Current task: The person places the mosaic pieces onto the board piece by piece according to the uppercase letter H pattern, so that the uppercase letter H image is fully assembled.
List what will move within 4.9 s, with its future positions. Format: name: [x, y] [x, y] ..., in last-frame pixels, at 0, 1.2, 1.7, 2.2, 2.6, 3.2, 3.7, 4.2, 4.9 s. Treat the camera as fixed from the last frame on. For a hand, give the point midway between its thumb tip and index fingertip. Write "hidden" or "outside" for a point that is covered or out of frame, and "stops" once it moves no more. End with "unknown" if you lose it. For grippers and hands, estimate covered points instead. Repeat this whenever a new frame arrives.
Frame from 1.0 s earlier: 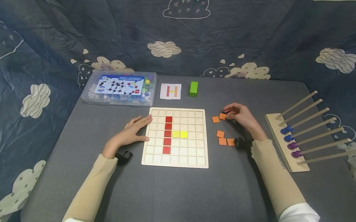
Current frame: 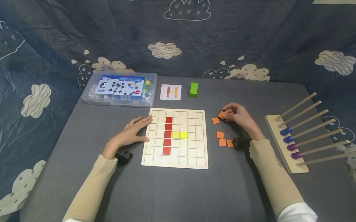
orange square mosaic tile: [221, 115] [191, 121] stops
orange square mosaic tile: [216, 121] [216, 121] [216, 121] [216, 121] [216, 121] [215, 121] [216, 121] [202, 123] [192, 128]
right hand: [227, 113] [197, 119] [198, 117] [213, 110] [221, 113] [221, 119] [221, 119] [207, 120] [197, 125]

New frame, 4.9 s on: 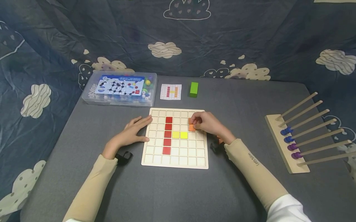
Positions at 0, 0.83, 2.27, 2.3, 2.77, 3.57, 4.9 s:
orange square mosaic tile: [220, 135] [220, 135] [220, 136] [220, 136] [208, 132] [192, 136] [192, 136]
right hand: [197, 125] [218, 121] [225, 134] [225, 134] [212, 130] [198, 132] [225, 141]

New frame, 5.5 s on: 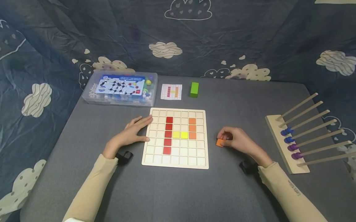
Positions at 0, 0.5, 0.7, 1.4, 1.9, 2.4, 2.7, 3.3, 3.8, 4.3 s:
orange square mosaic tile: [220, 142] [207, 141] [198, 142] [192, 144] stops
orange square mosaic tile: [232, 144] [232, 144] [232, 144] [232, 144] [232, 144] [232, 144] [233, 145] [233, 144] [222, 144] hidden
right hand: [224, 141] [211, 139] [203, 139] [197, 140] [212, 133] [235, 134] [238, 138] [237, 143] [226, 142] unknown

